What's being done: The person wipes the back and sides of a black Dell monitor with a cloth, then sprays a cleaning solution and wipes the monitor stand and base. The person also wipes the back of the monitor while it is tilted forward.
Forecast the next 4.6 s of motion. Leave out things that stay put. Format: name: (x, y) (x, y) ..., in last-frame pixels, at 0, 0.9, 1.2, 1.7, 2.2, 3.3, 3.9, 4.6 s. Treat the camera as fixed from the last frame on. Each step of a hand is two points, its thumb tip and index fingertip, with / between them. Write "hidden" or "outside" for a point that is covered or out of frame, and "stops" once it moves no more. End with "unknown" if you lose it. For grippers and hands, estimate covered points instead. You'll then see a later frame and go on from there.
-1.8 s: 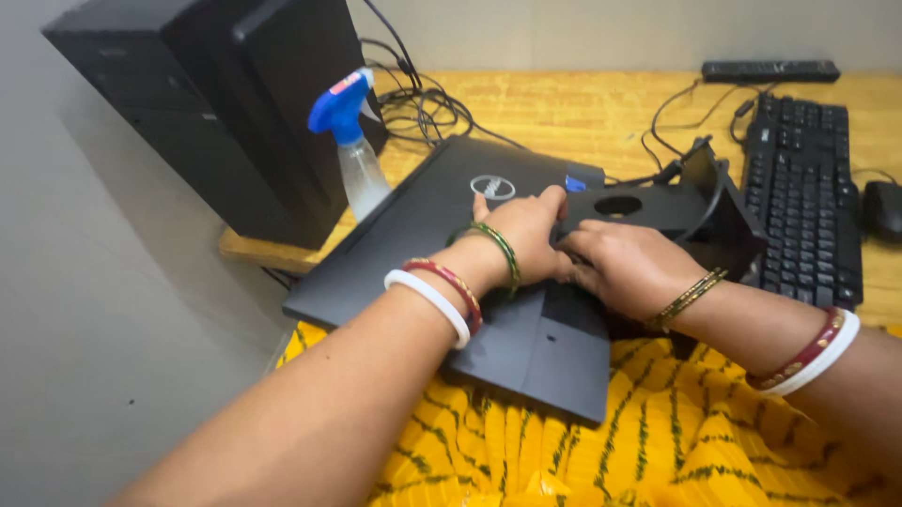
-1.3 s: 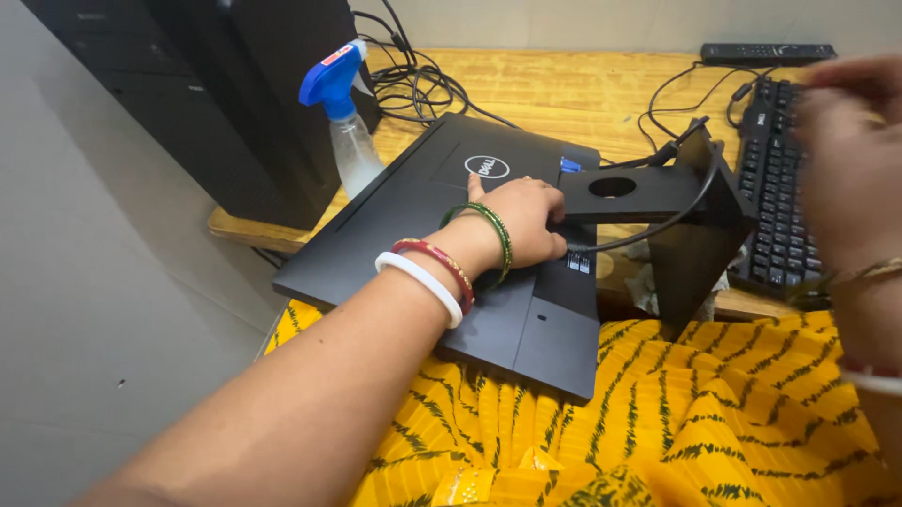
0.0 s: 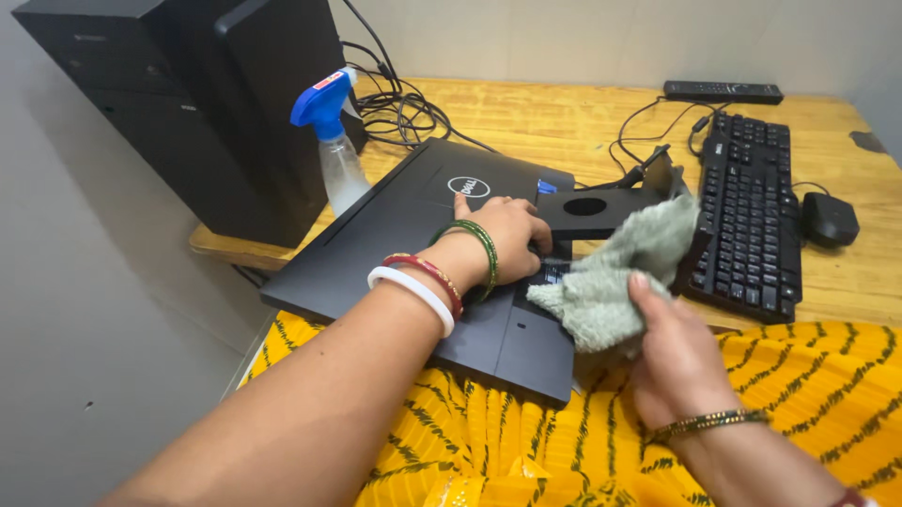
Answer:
pale green cloth: (613, 282) (587, 277) (610, 235) (623, 180) (623, 146) (592, 188) (630, 128) (633, 135)
thick black power cable: hidden (654, 246) (631, 240) (602, 233) (615, 203) (612, 229) (643, 187) (658, 200)
left hand: (531, 266)/(545, 257) (538, 270)/(571, 252) (553, 276)/(569, 253) (533, 266)/(575, 249) (532, 267)/(576, 246) (599, 266)/(603, 247) (594, 279)/(613, 214) (602, 267)/(606, 222)
right hand: (636, 272)/(618, 270) (592, 245)/(603, 231) (609, 197)/(621, 183) (661, 115)/(650, 118) (621, 98)/(629, 96) (597, 173)/(605, 160) (664, 74)/(648, 78) (646, 91)/(655, 76)

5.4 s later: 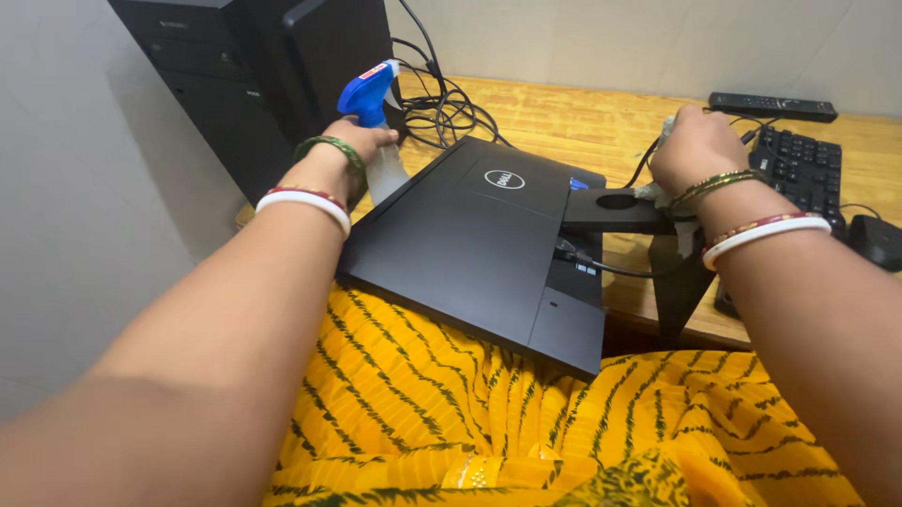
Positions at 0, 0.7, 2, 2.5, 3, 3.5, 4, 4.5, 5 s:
black Dell monitor: (486, 246) (489, 244) (501, 237) (497, 233) (497, 244) (498, 241) (486, 244) (465, 231) (465, 231)
pale green cloth: (662, 176) (665, 178) (668, 115) (639, 65) (587, 177) (574, 196) (579, 189) (604, 177) (715, 108)
spray bottle with blue trigger: (376, 137) (333, 141) (322, 129) stops
thick black power cable: (691, 259) (686, 271) (681, 212) (679, 187) (572, 96) (563, 111) (576, 104) (582, 141) (578, 178)
left hand: (394, 131)/(366, 117) (358, 133)/(316, 134) (403, 208)/(387, 199) (398, 209)/(379, 203) (401, 207)/(381, 211) (456, 204)/(435, 186) (484, 217)/(465, 212) (577, 224)/(586, 181) (585, 216)/(597, 215)
right hand: (672, 155)/(686, 132) (668, 158)/(687, 132) (690, 83)/(709, 63) (671, 28)/(663, 10) (591, 155)/(585, 117) (573, 172)/(573, 132) (588, 162)/(588, 122) (646, 123)/(621, 107) (768, 25)/(724, 29)

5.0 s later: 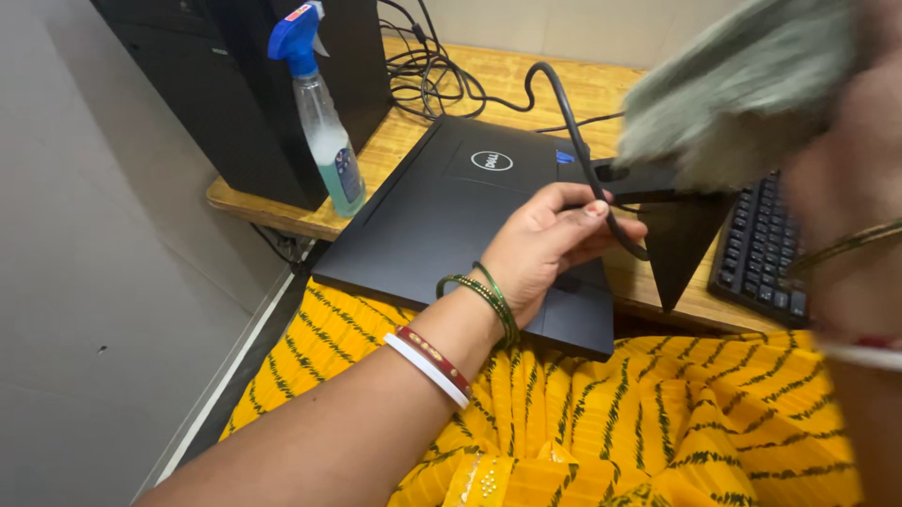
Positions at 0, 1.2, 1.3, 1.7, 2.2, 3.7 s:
pale green cloth: (740, 96) (549, 150) (551, 144) (536, 180) (543, 175) (380, 157)
thick black power cable: (586, 166) (600, 200) (597, 190) (607, 263) (610, 224) (642, 210)
left hand: (594, 206)/(604, 205) (601, 217)/(615, 218) (599, 211)/(615, 214) (592, 227)/(606, 211) (623, 266)/(627, 261) (432, 156)/(429, 155)
right hand: (806, 7)/(756, 10) (552, 87)/(560, 101) (557, 81)/(564, 98) (557, 171)/(569, 162) (555, 125)/(549, 133) (596, 157)/(603, 176)

